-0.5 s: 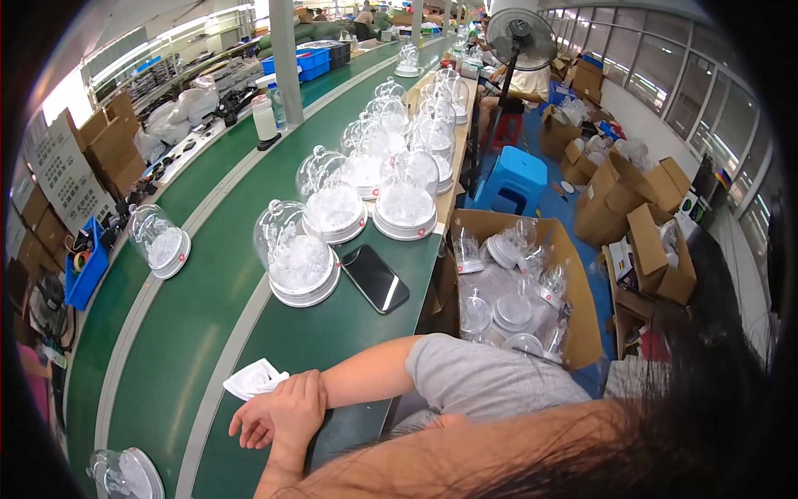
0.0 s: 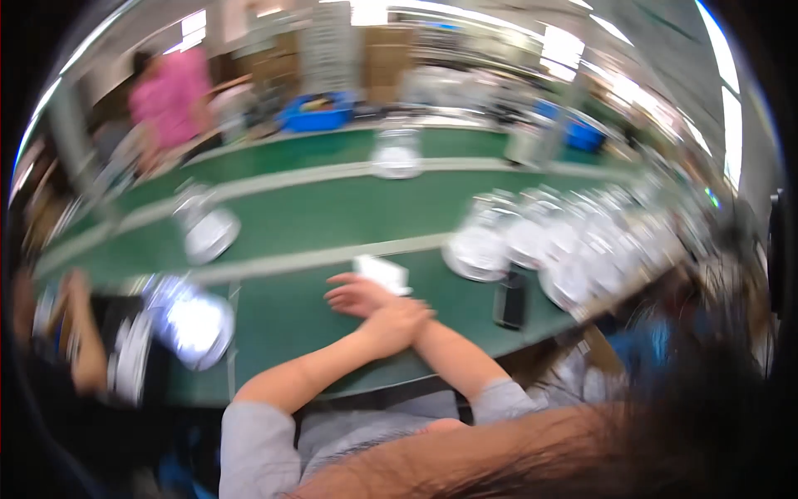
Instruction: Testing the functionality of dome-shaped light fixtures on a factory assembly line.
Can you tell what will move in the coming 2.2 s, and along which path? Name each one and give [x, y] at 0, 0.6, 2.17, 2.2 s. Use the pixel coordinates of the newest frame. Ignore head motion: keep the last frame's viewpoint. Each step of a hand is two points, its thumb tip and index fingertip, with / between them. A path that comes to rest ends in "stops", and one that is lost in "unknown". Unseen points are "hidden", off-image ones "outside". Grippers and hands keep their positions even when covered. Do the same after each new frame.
left hand: [404, 326]/[411, 313] [204, 371]/[173, 352] [185, 360]/[181, 353] [182, 361]/[177, 353]
right hand: [340, 288]/[331, 280] [354, 286]/[343, 278] stops

